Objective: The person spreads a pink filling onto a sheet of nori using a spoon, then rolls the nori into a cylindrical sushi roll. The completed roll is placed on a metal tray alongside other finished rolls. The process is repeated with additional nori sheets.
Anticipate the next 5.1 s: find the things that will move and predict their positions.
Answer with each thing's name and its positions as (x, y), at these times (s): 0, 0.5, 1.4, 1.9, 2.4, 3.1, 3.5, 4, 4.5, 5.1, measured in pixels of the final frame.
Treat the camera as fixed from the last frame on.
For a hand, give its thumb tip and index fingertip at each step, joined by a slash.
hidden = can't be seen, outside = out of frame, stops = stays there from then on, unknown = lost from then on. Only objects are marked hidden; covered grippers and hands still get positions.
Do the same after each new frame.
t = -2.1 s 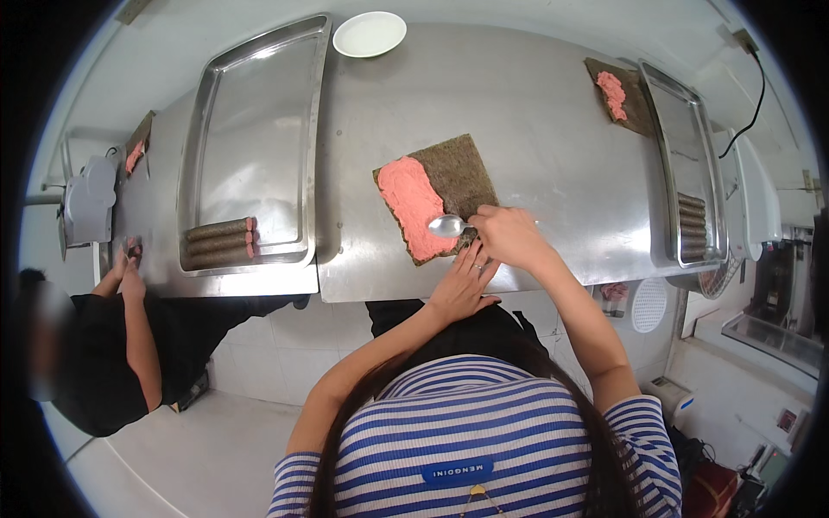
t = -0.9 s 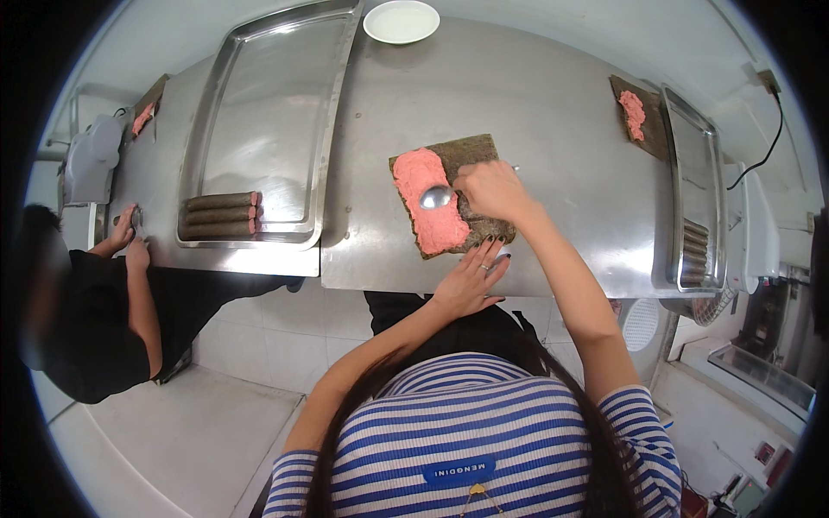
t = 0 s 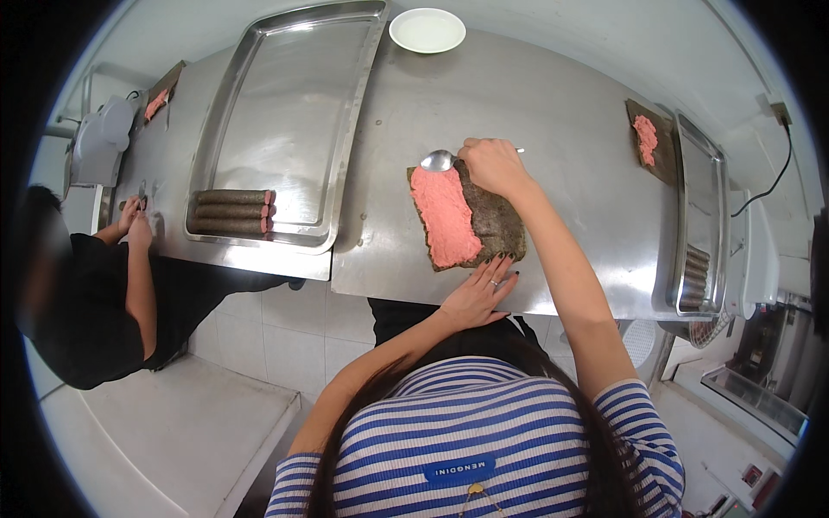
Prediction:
metal spoon: (447, 159) (437, 185) (481, 234) (484, 267) (473, 261) (452, 264) (467, 237) (470, 223) (474, 208) (454, 190)
right hand: (476, 163)/(469, 163) (462, 191)/(460, 188) (502, 248)/(502, 248) (507, 284)/(511, 282) (492, 294)/(494, 281) (473, 288)/(470, 270) (487, 272)/(485, 249) (491, 257)/(490, 234) (493, 233)/(490, 220) (475, 218)/(474, 207)

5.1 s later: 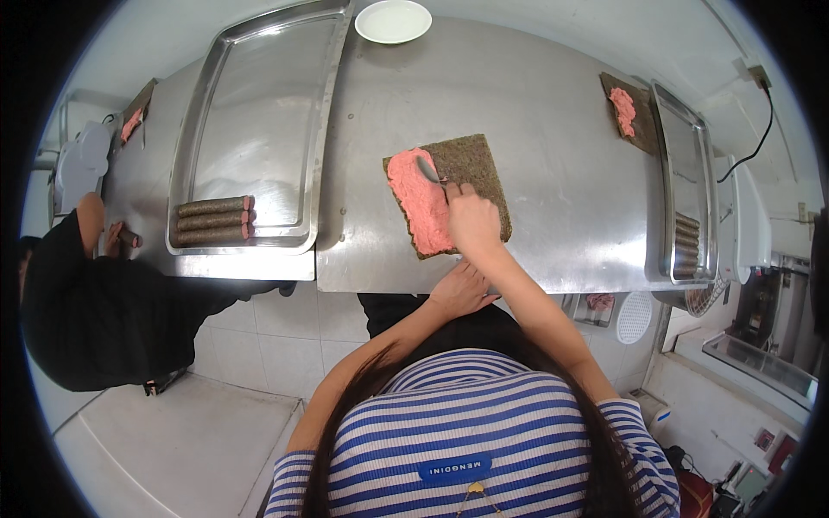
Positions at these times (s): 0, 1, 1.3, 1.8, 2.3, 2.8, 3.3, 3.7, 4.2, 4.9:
metal spoon: (433, 176) (460, 189) (435, 228) (428, 233) (441, 224) (440, 224) (441, 214) (407, 154) (409, 142) (416, 151)
right hand: (456, 203)/(454, 192) (486, 211)/(481, 198) (467, 246)/(460, 233) (463, 220)/(459, 218) (463, 197)/(467, 196) (461, 197)/(468, 197) (465, 189)/(463, 191) (438, 146)/(436, 146) (441, 140)/(440, 140) (446, 139)/(443, 140)

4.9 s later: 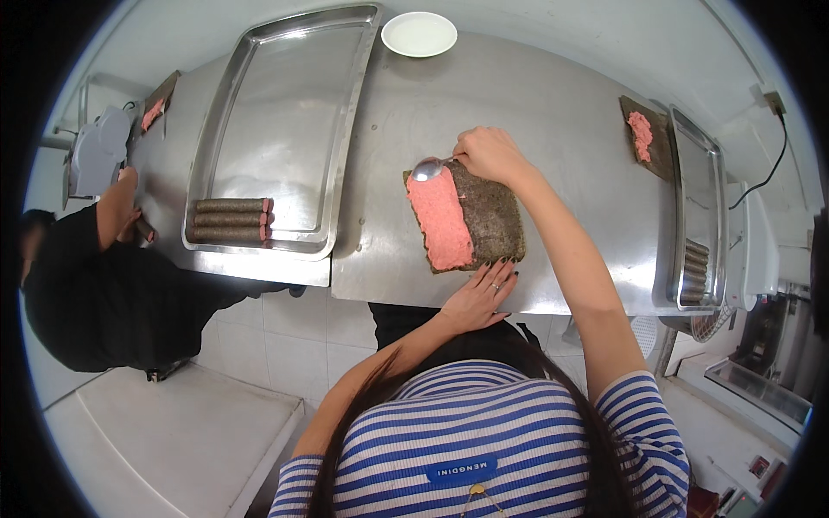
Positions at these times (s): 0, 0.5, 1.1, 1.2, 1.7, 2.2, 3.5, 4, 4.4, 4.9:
metal spoon: (437, 166) (453, 185) (466, 233) (466, 247) (482, 254) (458, 191) (451, 264) (426, 185) (438, 186) (458, 237)
right hand: (467, 156)/(463, 157) (482, 188)/(486, 190) (497, 242)/(502, 243) (496, 258)/(500, 256) (510, 260)/(512, 257) (482, 182)/(483, 181) (483, 270)/(481, 266) (451, 203)/(454, 202) (464, 201)/(466, 197) (489, 255)/(491, 250)

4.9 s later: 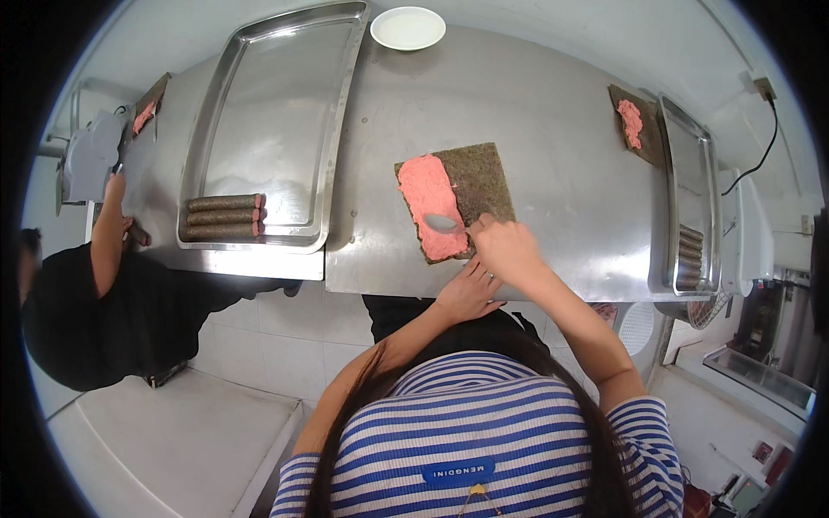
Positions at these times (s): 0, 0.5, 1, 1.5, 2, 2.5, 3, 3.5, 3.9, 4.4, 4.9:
metal spoon: (451, 227) (457, 243) (483, 241) (452, 207) (449, 176) (434, 160) (422, 172) (535, 172) (587, 172) (616, 151) (626, 155)
left hand: (502, 303)/(501, 271) (501, 302)/(500, 270) (502, 301)/(505, 262) (501, 302)/(506, 263) (501, 304)/(506, 265) (502, 304)/(507, 266) (503, 304)/(501, 270) (488, 307)/(497, 287) (376, 267)/(382, 253) (373, 259)/(378, 250) (384, 235)/(399, 239)
right hand: (482, 244)/(483, 238) (487, 258)/(488, 251) (509, 247)/(513, 244) (476, 198)/(480, 198) (471, 167)/(471, 167) (456, 166)/(463, 171) (442, 185)/(446, 189) (539, 192)/(535, 186) (584, 190)/(587, 184) (615, 165)/(623, 163) (431, 275)/(438, 267)

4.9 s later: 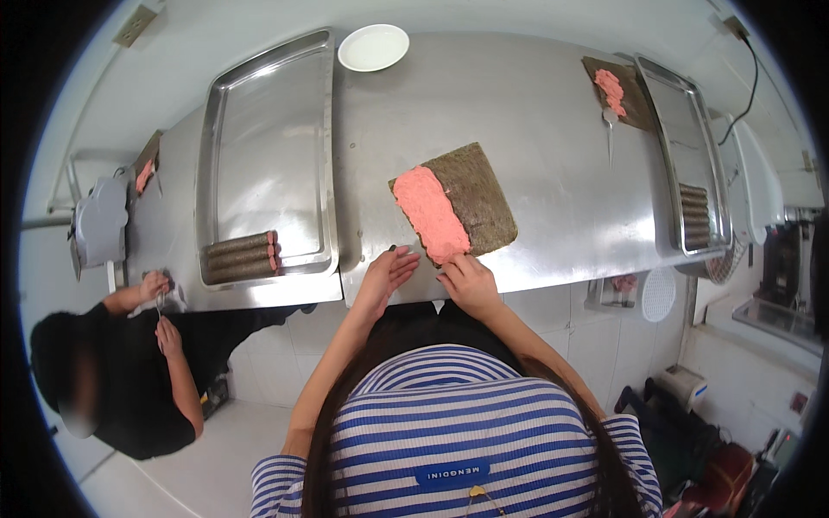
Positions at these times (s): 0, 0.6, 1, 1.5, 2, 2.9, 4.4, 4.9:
nori sheet with spread pink filling: (453, 205) (455, 202) (458, 200) (463, 199) (465, 199) (471, 198) (456, 227) (459, 226)
left hand: (392, 250)/(408, 250) (404, 241)/(423, 246) (420, 230)/(429, 226) (433, 209)/(430, 207) (423, 213)/(435, 197) (428, 206)/(446, 196) (407, 243)/(415, 226) (407, 239)/(417, 229)
right hand: (442, 279)/(447, 271) (450, 264)/(454, 261) (463, 259)/(468, 257) (455, 257)/(458, 240) (443, 250)/(447, 228) (448, 231)/(457, 217) (481, 262)/(483, 254) (464, 259)/(467, 252)

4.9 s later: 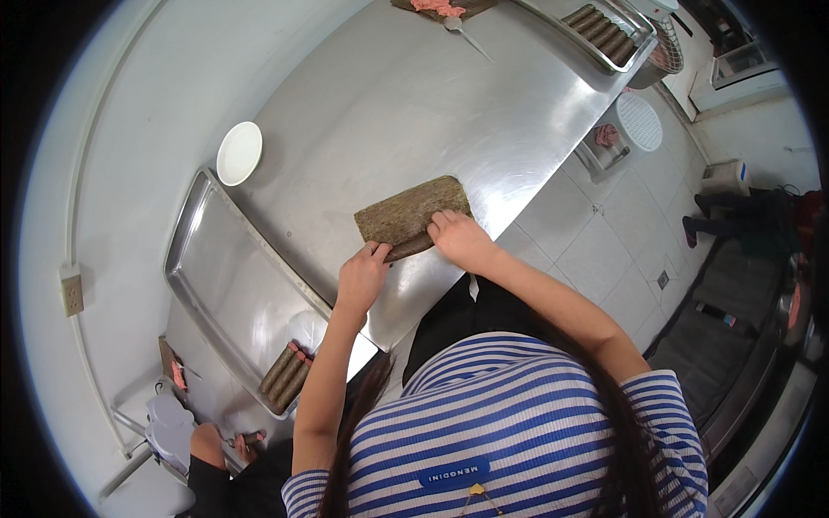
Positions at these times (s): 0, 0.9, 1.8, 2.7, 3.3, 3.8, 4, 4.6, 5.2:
left hand: (386, 264)/(387, 250) (394, 259)/(391, 235) (399, 258)/(395, 239) (403, 251)/(400, 236) (404, 250)/(398, 233) (402, 249)/(397, 234) (400, 253)/(393, 234) (391, 260)/(386, 246) (390, 256)/(383, 238)
right hand: (443, 240)/(440, 233) (432, 239)/(419, 232) (461, 219)/(458, 213) (448, 221)/(444, 215) (423, 233)/(421, 225) (455, 213)/(452, 207) (451, 213)/(445, 207) (437, 223)/(433, 220) (455, 205)/(440, 198)

